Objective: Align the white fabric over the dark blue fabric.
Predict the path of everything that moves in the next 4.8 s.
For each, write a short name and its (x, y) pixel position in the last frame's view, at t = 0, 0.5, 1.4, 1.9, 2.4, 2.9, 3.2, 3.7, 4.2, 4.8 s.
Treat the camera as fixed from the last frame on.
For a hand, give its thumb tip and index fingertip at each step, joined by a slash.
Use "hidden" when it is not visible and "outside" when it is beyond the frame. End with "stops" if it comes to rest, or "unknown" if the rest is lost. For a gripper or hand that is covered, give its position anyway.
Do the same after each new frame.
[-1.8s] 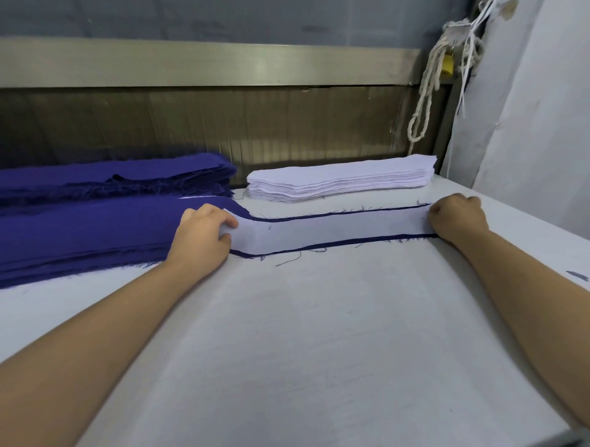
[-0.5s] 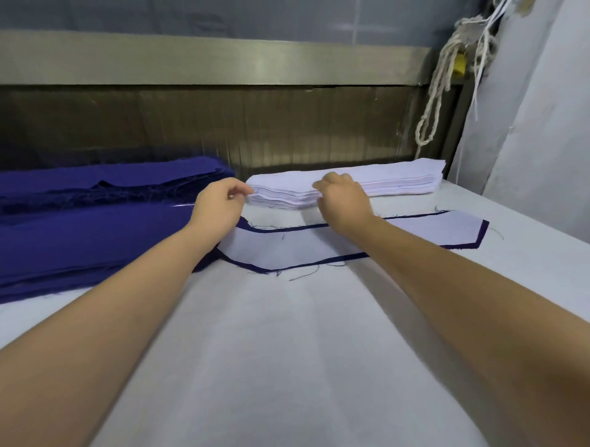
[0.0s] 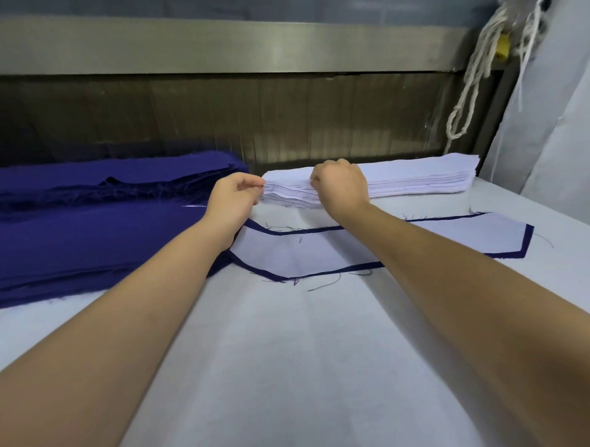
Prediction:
white fabric strip: (373, 169) (372, 168) (353, 175) (341, 201) (355, 224) (361, 247) (364, 247) (375, 246) (380, 250) (383, 248)
left hand: (257, 187)/(265, 179) (276, 169)/(277, 152) (227, 180)/(227, 177) (234, 211)/(234, 198) (240, 217)/(243, 212) (247, 238)/(255, 216) (243, 229)/(251, 206) (257, 237)/(263, 212) (257, 244)/(268, 224) (255, 244)/(264, 228)
right hand: (327, 178)/(318, 179) (299, 168)/(298, 170) (341, 185)/(340, 178) (411, 192)/(412, 183) (460, 220)/(458, 188) (481, 221)/(478, 205) (500, 208)/(492, 199) (532, 225)/(505, 205) (528, 222)/(506, 206) (523, 228)/(506, 208)

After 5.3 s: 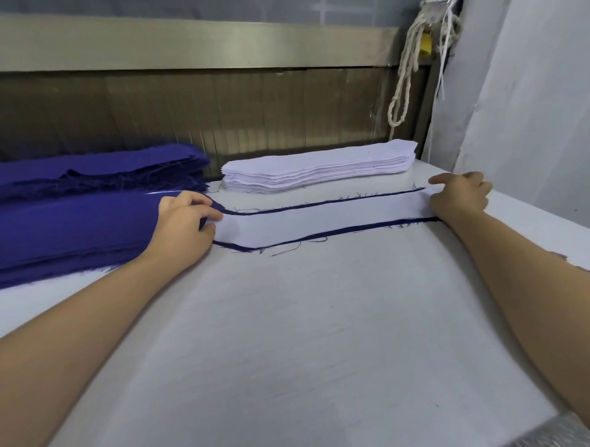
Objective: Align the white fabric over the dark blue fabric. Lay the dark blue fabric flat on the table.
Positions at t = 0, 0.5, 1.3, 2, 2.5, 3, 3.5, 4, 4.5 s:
white fabric strip: (324, 218) (321, 217) (310, 208) (310, 208) (310, 208) (310, 208) (310, 208) (310, 208) hidden
dark blue fabric strip: hidden hidden (19, 165) outside (28, 161) (206, 178) (308, 200) (317, 212) (315, 216)
left hand: (206, 218)/(220, 212) (206, 219)/(218, 213) (112, 184)/(110, 171) (91, 158)/(109, 170) (85, 161)/(62, 166) (125, 183)/(119, 168) (208, 206)/(208, 181) (207, 198)/(203, 184) (192, 206)/(203, 203)
right hand: (444, 195)/(434, 179) (427, 191)/(420, 189) (175, 166)/(162, 148) (139, 145)/(134, 145) (219, 135)/(214, 159) (342, 176)/(329, 159) (432, 186)/(420, 176) (448, 194)/(430, 172) (456, 198)/(441, 175)

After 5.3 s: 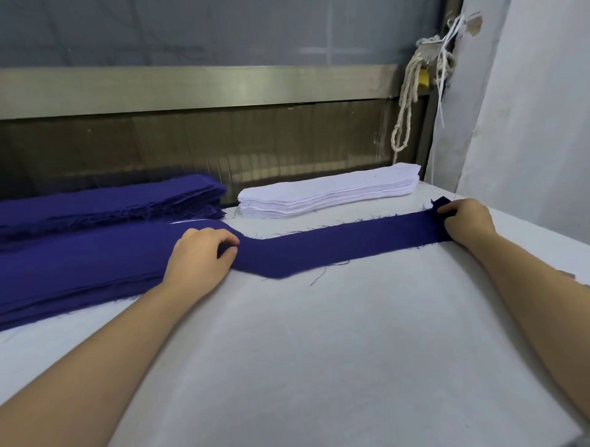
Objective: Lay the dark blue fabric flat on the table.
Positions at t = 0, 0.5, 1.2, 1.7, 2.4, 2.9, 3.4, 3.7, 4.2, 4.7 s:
dark blue fabric strip: (332, 244) (340, 242) (337, 242) (279, 230) (116, 243) (102, 256) (113, 260) stops
dark blue fabric strip: hidden hidden hidden hidden (50, 204) (50, 204) (50, 204) (50, 204) (72, 201) (72, 193)
left hand: (230, 244)/(236, 239) (243, 243)/(255, 233) (217, 240)/(250, 240) (127, 228)/(156, 224) outside outside outside outside (50, 210)/(62, 197) (74, 199)/(70, 184)
right hand: (460, 221)/(440, 210) (452, 225)/(446, 228) (459, 217)/(430, 205) (396, 216)/(381, 193) (239, 225)/(228, 205) (217, 232)/(203, 226) (171, 197)/(161, 182) (160, 197)/(145, 188) (154, 190)/(145, 190) (131, 181)/(133, 183)

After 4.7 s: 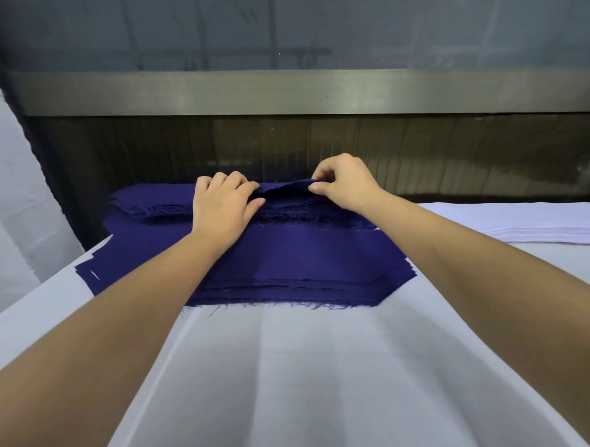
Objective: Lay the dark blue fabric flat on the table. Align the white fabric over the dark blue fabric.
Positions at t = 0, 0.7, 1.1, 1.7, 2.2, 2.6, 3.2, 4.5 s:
dark blue fabric strip: (263, 188) (272, 199) (361, 235) (484, 298) (486, 298) (482, 300) (494, 313) (504, 314)
left hand: (259, 193)/(254, 178) (276, 210)/(277, 209) (324, 251)/(329, 241) (394, 297)/(402, 292) (406, 298)/(415, 290) (425, 311)/(424, 302) (445, 322)/(444, 300) (426, 205)/(428, 197)
right hand: (308, 183)/(310, 185) (407, 214)/(386, 217) (504, 249)/(484, 249) outside (554, 278)/(541, 267) (548, 274)/(551, 268) (555, 268)/(567, 259) (458, 209)/(450, 214)

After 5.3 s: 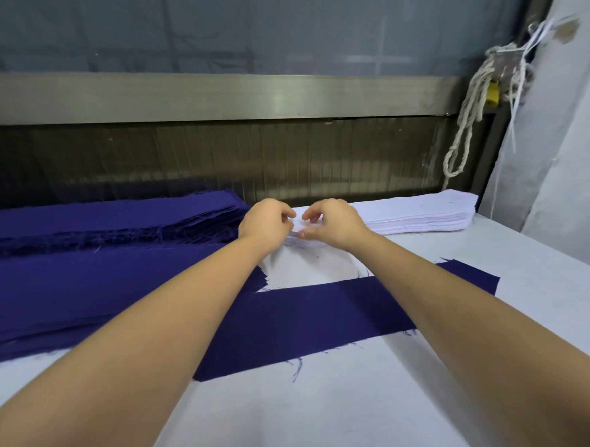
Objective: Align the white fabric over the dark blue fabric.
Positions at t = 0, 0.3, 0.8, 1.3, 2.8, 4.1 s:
white fabric strip: (378, 208) (378, 208) (377, 207) (378, 201) (316, 249) (330, 309)
left hand: (286, 218)/(293, 211) (278, 210)/(285, 210) (277, 197)/(283, 193) (293, 195)/(303, 193) (189, 253)/(196, 250) (190, 317)/(203, 305)
right hand: (298, 231)/(303, 219) (312, 212)/(307, 216) (311, 207)/(310, 213) (321, 199)/(318, 189) (403, 239)/(402, 219) (467, 275)/(456, 265)

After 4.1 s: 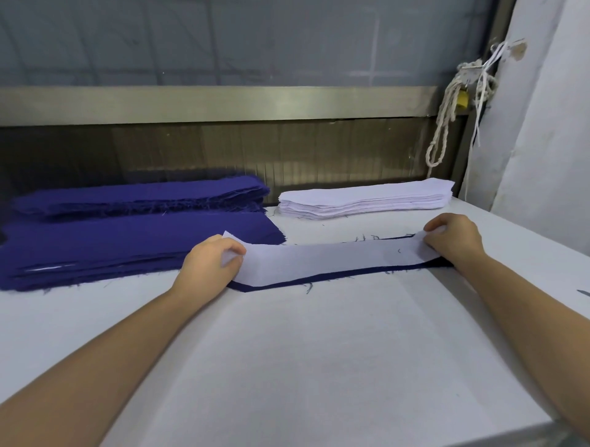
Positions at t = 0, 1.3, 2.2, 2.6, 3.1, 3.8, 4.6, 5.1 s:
white fabric strip: hidden hidden (366, 188) (365, 188) (370, 186) (360, 189) (319, 235) (327, 255)
left hand: (236, 254)/(244, 248) (217, 261)/(233, 255) (255, 216)/(266, 213) (270, 206)/(274, 185) (304, 169)/(302, 168) (276, 191)/(278, 183) (223, 239)/(229, 233) (225, 259)/(234, 251)
right hand: (434, 235)/(426, 228) (432, 237)/(429, 225) (322, 204)/(318, 204) (319, 196)/(317, 197) (311, 184)/(309, 184) (349, 193)/(350, 193) (405, 229)/(402, 213) (426, 233)/(419, 231)

